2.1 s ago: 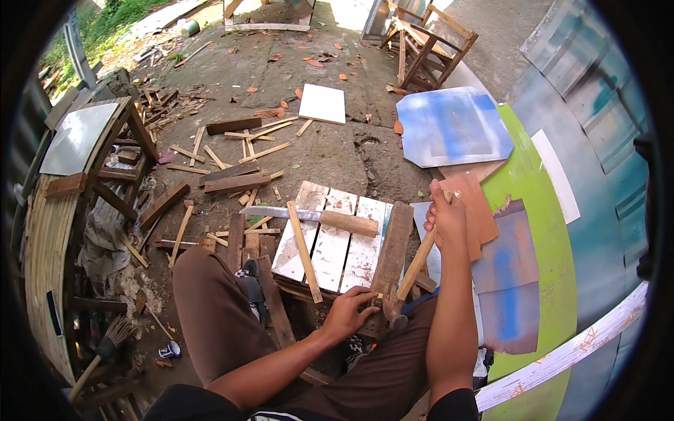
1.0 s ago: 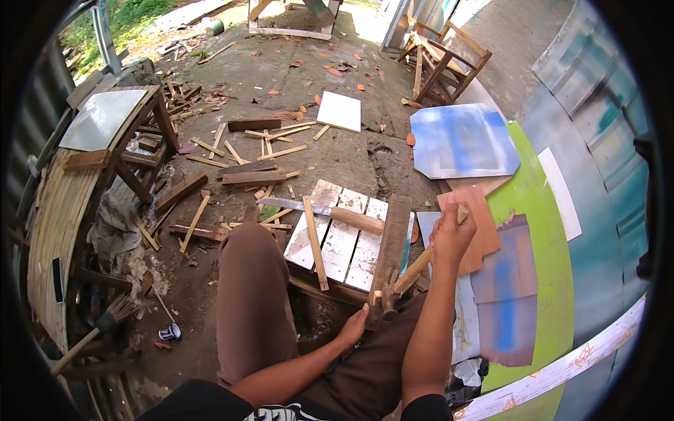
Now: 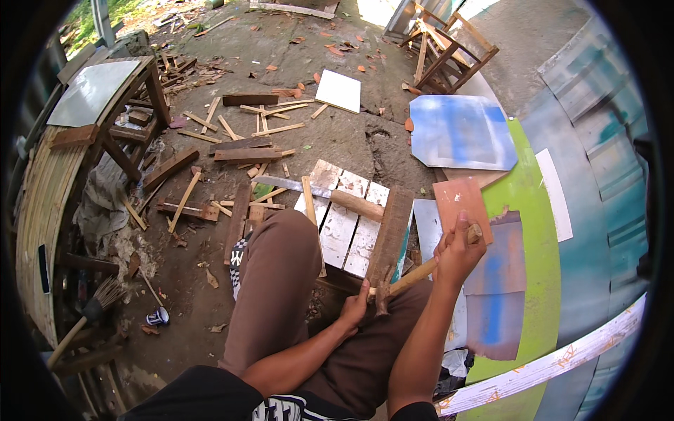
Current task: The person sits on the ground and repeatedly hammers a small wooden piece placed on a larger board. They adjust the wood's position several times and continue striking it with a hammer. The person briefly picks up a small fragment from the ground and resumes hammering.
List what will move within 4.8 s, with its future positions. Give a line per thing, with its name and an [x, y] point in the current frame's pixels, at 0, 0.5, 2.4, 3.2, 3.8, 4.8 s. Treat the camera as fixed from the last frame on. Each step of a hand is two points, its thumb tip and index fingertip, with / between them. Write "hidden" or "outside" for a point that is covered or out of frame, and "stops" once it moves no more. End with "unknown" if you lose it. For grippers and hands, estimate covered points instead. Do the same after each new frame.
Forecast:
wooden-handled claw hammer: [416, 275] [412, 285] [425, 330] [422, 330] [434, 257] [406, 221]
small wooden block: [373, 292] [373, 292] [374, 301] [375, 300] [378, 274] [368, 252]
left hand: [364, 280]/[373, 304] [362, 281]/[368, 303] [361, 273]/[358, 276] [370, 308]/[364, 291] [373, 287]/[370, 264] [377, 276]/[374, 252]
right hand: [465, 212]/[458, 234] [453, 245]/[446, 267] [499, 328]/[486, 329] [503, 326]/[489, 326] [498, 194]/[490, 211] [430, 138]/[432, 159]

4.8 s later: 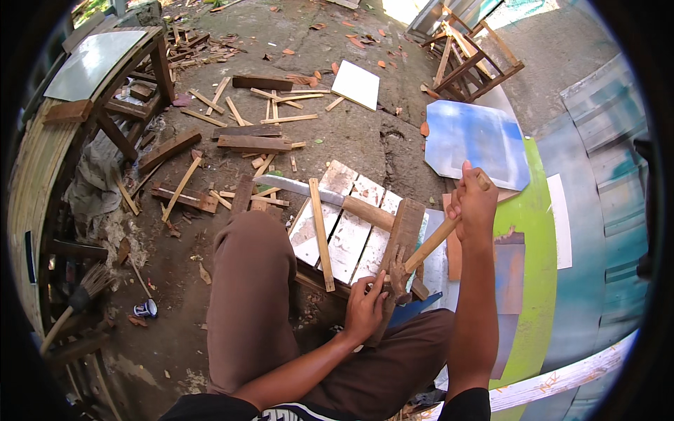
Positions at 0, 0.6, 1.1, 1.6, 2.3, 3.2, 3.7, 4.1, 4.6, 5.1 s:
wooden-handled claw hammer: [428, 246] [432, 241] [433, 253] [429, 262] [436, 287] [430, 290] [425, 287] [425, 297] [425, 303] [422, 310]
long dark brown plank: [396, 261] [398, 256] [397, 262] [398, 266] [395, 273] [387, 282] [391, 285] [402, 276] [406, 277] [408, 277]
left hand: [384, 294]/[384, 271] [385, 288]/[384, 264] [374, 305]/[365, 305] [374, 308]/[364, 315] [371, 319]/[358, 325] [447, 222]/[433, 210] [429, 226]/[420, 228] [434, 226]/[424, 229] [434, 233]/[429, 232] [440, 237]/[431, 237]
right hand: [466, 160]/[465, 183] [473, 160]/[470, 182] [485, 178]/[478, 195] [473, 204]/[479, 183] [487, 244]/[494, 226] [480, 245]/[481, 239] [464, 244]/[465, 242] [460, 263]/[461, 266] [462, 276]/[462, 279] [457, 289]/[457, 294]

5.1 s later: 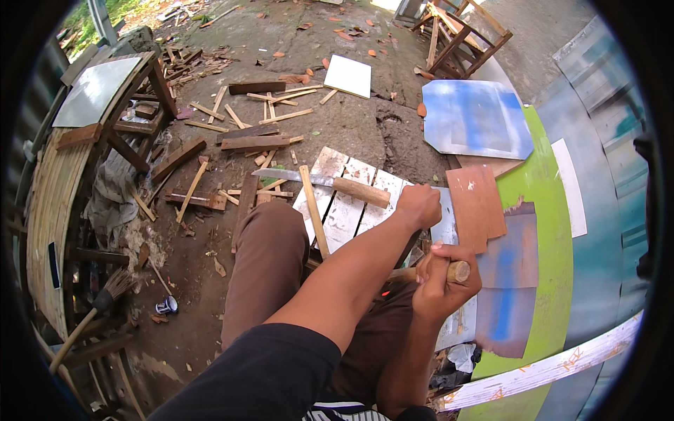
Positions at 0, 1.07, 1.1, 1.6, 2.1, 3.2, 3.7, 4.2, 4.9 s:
wooden-handled claw hammer: [408, 275] [434, 311] [433, 312] [433, 300] [431, 227] [403, 220] stops
long dark brown plank: [406, 250] [380, 241] [380, 241] [366, 257] [320, 242] [296, 177] [322, 210] [356, 201] [397, 183]
left hand: [433, 207]/[425, 209] [418, 178]/[404, 178] [418, 178]/[405, 177] [389, 215]/[384, 201] [347, 202]/[343, 181] [252, 77]/[236, 71] [260, 137]/[255, 107] [305, 148]/[307, 130] [249, 133]/[258, 136]
right hand: [436, 248]/[433, 252] [481, 316]/[480, 316] [481, 317]/[480, 317] [500, 302]/[502, 301] [494, 236]/[491, 229] [367, 248]/[394, 206] [353, 271]/[382, 220] [376, 261]/[407, 220] [388, 239]/[404, 220]

